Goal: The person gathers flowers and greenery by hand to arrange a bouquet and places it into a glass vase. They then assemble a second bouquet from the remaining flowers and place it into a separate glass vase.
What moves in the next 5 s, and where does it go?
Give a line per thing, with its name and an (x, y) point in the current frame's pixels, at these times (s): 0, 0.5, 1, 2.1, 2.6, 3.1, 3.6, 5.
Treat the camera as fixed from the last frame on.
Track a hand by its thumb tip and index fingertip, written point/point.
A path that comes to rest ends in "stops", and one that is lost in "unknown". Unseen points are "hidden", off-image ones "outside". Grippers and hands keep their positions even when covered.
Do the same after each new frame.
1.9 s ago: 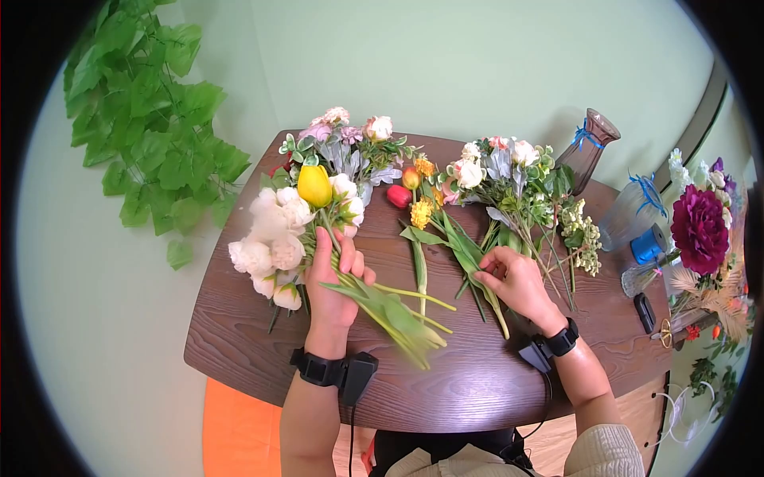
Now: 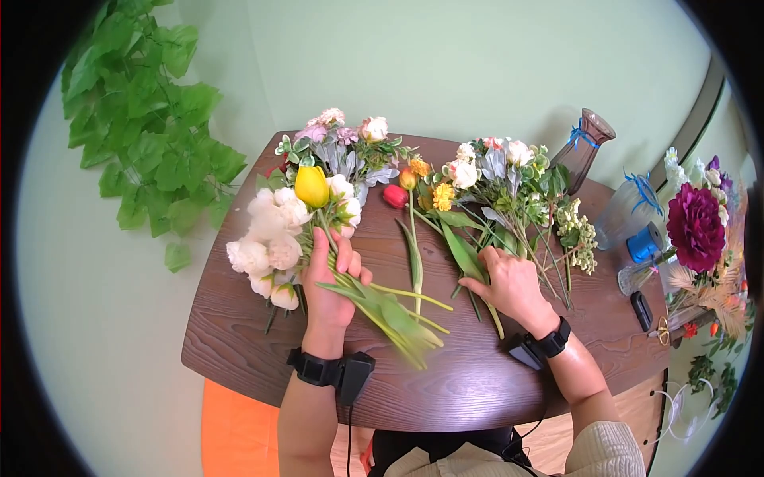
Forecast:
bouquet of white peonies and tulips: (315, 244) (313, 245) (314, 245) (311, 250) (305, 250) (300, 249) stops
red tulip: (454, 244) (454, 236) (478, 208) (360, 263) (342, 278) (328, 279) stops
orange tulip: (414, 244) (403, 238) (382, 240) (382, 240) (382, 240) (382, 240) (391, 241) (358, 265)
small yellow flower stem: (472, 227) (459, 241) stops
left hand: (313, 229)/(337, 235) (313, 229)/(337, 235) (314, 230)/(337, 235) (313, 230)/(344, 227) (304, 235)/(331, 233) (298, 231)/(321, 235) (294, 231)/(316, 233) (289, 232)/(324, 237)
right hand: (474, 273)/(488, 261) (480, 272)/(477, 256) (497, 249)/(505, 232) (426, 325)/(400, 293) (414, 328)/(385, 294) (412, 270)/(417, 259) (402, 287)/(411, 265) (412, 319)/(399, 287)

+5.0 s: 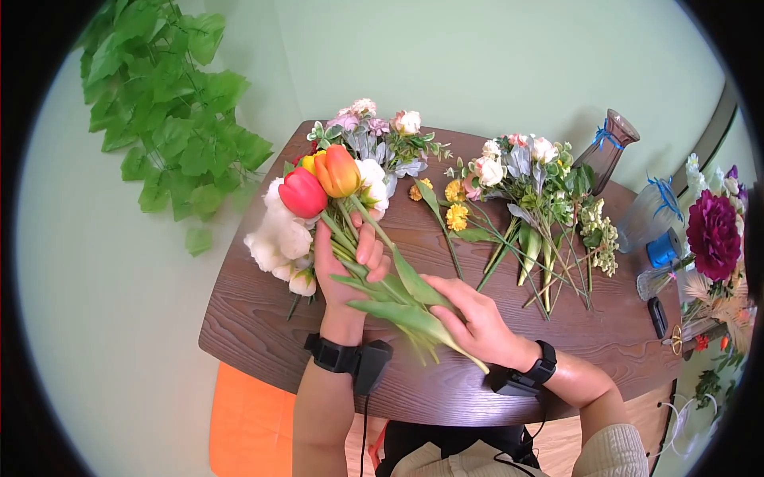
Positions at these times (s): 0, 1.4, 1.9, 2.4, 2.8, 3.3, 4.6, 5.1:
bouquet of white peonies and tulips: (327, 236) (346, 235) (338, 236) (337, 230) (279, 238) (285, 239) (354, 232) (361, 222)
red tulip: (353, 268) (393, 257) (363, 251) (346, 252) (284, 263) (292, 263) (362, 260) (383, 256)
orange tulip: (394, 250) (422, 236) (385, 237) (375, 228) (291, 247) (294, 245) (389, 247) (402, 239)
yellow tulip: hidden hidden hidden hidden hidden hidden (550, 223) (575, 210)
white rose bunch with grey-green foliage: (523, 188) (523, 188) (523, 188) (523, 188) (523, 188) (532, 191) (451, 191) (451, 191)
left hand: (319, 218)/(356, 223) (320, 294)/(395, 198) (369, 233)/(367, 203) (340, 221)/(354, 216) (256, 229)/(279, 223) (251, 227)/(278, 218) (343, 235)/(368, 229) (377, 226)/(391, 225)
right hand: (438, 310)/(428, 276) (426, 330)/(421, 297) (405, 321)/(417, 305) (406, 336)/(411, 311) (514, 255)/(522, 243) (551, 243)/(569, 222) (538, 240)/(551, 230) (573, 226)/(566, 222)

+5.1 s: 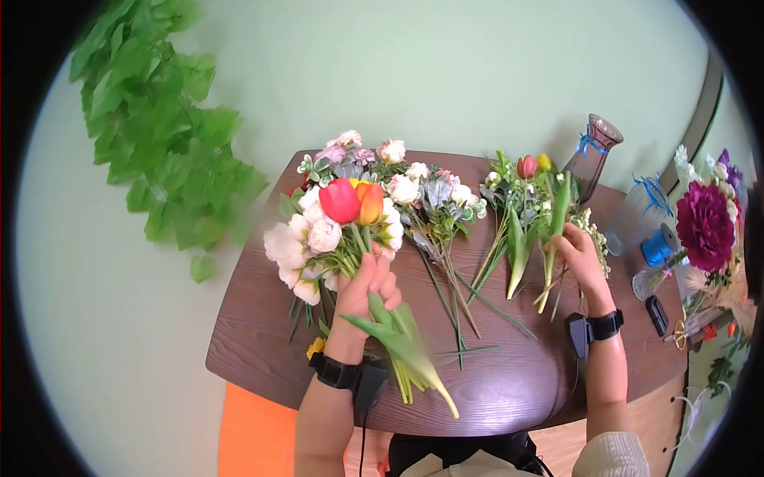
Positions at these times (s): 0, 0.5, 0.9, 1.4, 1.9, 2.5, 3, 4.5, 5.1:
bouquet of white peonies and tulips: (349, 250) (342, 258) (335, 261) (334, 262) (331, 260) (318, 263) (319, 270) (323, 264) (309, 264)
red tulip: (370, 280) (369, 278) (360, 277) (353, 282) (356, 278) (339, 293) (344, 295) (336, 287) (335, 290)
orange tulip: (380, 265) (371, 262) (369, 263) (367, 265) (364, 266) (346, 275) (352, 276) (333, 274) (339, 272)
yellow tulip: (557, 221) (448, 240) (398, 281) (385, 281) (364, 319) (460, 237) (392, 270) (355, 275) (366, 275)
left hand: (363, 253)/(375, 251) (362, 250)/(371, 250) (358, 252)/(367, 249) (360, 254)/(363, 246) (351, 249)/(360, 247) (331, 266)/(346, 260) (343, 264)/(349, 259) (306, 249)/(325, 258) (316, 251)/(335, 249)
right hand: (557, 237)/(550, 234) (488, 303)/(488, 282) (439, 339)/(442, 320) (437, 339)/(432, 320) (438, 339)/(433, 321) (460, 315)/(469, 296) (441, 334)/(442, 313) (437, 323)/(442, 282) (522, 260)/(539, 236)

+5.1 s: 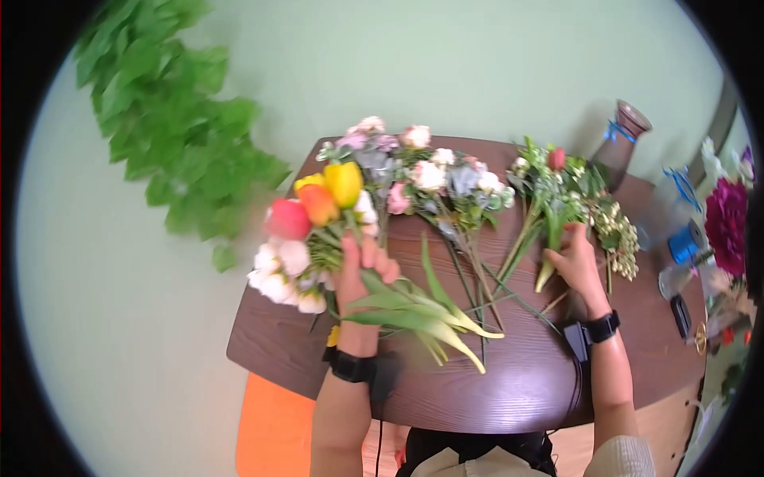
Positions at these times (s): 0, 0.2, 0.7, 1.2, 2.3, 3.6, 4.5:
bouquet of white peonies and tulips: (330, 254) (327, 252) (323, 250) (325, 257) (340, 260) (376, 213) (288, 223)
red tulip: (356, 280) (352, 278) (352, 275) (353, 277) (345, 279) (388, 213) (289, 268)
orange tulip: (361, 262) (356, 258) (356, 254) hidden hidden (408, 200) hidden
yellow tulip: (388, 265) (385, 265) (379, 260) (381, 246) (365, 255) hidden (289, 231)
dusky pink tulip: (554, 223) (563, 214) (462, 233) (400, 266) (369, 262) (443, 191) (282, 245)
left hand: (337, 240)/(356, 239) (340, 241)/(356, 242) (338, 238)/(352, 237) (341, 239)/(360, 236) (320, 242)/(347, 244) (465, 319)/(433, 220) (342, 252)/(343, 229)
right hand: (550, 251)/(568, 226) (561, 239)/(574, 218) (490, 308)/(493, 267) (454, 315)/(453, 262) (418, 325)/(430, 274) (445, 294)/(454, 248) (471, 296)/(470, 261)

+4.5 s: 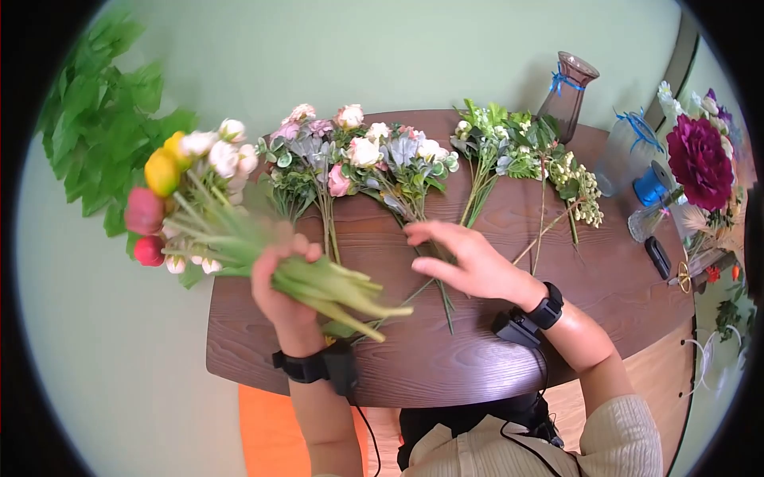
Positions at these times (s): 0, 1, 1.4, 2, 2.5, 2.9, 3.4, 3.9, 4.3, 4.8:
bouquet of white peonies and tulips: (224, 224) (338, 164) (386, 182) (368, 188) (357, 183) (346, 180) (318, 188) (315, 197) (332, 224) (340, 222)
red tulip: (233, 268) (330, 210) (374, 216) (347, 215) (333, 217) (320, 227) (271, 262) (270, 280) (294, 343) (300, 334)
orange tulip: hidden hidden hidden (360, 175) (349, 161) (336, 173) (304, 201) (306, 220) (342, 275) (340, 271)
yellow tulip: (227, 233) (336, 169) (388, 183) (391, 174) (391, 160) (376, 149) (360, 163) (366, 179) (411, 223) (406, 221)
dusky pink tulip: (227, 248) (336, 193) (381, 205) (376, 201) (377, 205) (365, 209) (351, 237) (355, 258) (407, 313) (400, 307)
white berry sprig: (574, 198) (574, 198) (574, 198) (575, 196) (601, 180) (543, 215) (476, 263) (464, 246) (495, 227) (483, 230)
small yellow flower stem: (384, 320) (434, 198) (426, 196) stops
left hand: (279, 243)/(278, 221) (385, 235)/(377, 204) (428, 257)/(415, 232) (428, 258)/(422, 241) (429, 265)/(422, 251) (431, 265)/(422, 245) (418, 255)/(428, 237) (400, 236)/(416, 221) (376, 260)/(393, 242) (345, 249)/(363, 230)
right hand: (420, 265)/(414, 230) (476, 236)/(475, 227) (466, 245)/(469, 238) (573, 210)/(577, 207) (572, 195)/(562, 190) (508, 249)/(499, 225) (446, 260)/(445, 242) (443, 270)/(434, 246) (462, 258)/(446, 243) (446, 269)/(434, 244)

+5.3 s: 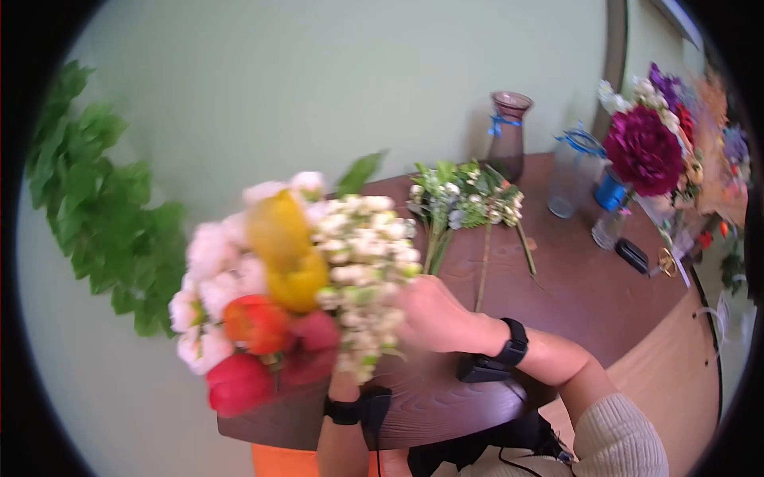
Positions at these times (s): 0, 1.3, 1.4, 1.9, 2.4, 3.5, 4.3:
bouquet of white peonies and tulips: (286, 292) (279, 274) (277, 267) (281, 275) (278, 283) (297, 264) (301, 270)
red tulip: (248, 383) (269, 306) (268, 305) (212, 290) (205, 283) (247, 289) (254, 304)
orange tulip: (258, 324) (225, 250) hidden hidden hidden (278, 244) (283, 253)
yellow tulip: (296, 280) (258, 216) (258, 221) (240, 231) (224, 241) (308, 208) (314, 214)
dusky pink tulip: (310, 348) (279, 289) (279, 284) (228, 271) hidden (319, 245) (328, 262)
white berry sprig: (364, 274) (293, 242) (291, 242) (279, 252) (248, 279) (358, 220) (367, 226)
white berry sprig with dark leaves: (492, 209) (489, 218) (487, 213) (485, 178) (392, 260) (330, 320) (333, 335)
left hand: (375, 321)/(360, 300) (352, 309)/(334, 288) (353, 307)/(337, 290) (348, 330)/(338, 308) (336, 352)/(339, 332) (378, 314)/(375, 311) (386, 323)/(378, 314)
right hand: (380, 313)/(373, 299) (475, 246)/(470, 249) (477, 237)/(472, 239) (444, 278)/(444, 276) (419, 326)/(416, 321) (410, 330)/(405, 321) (413, 325)/(411, 319)

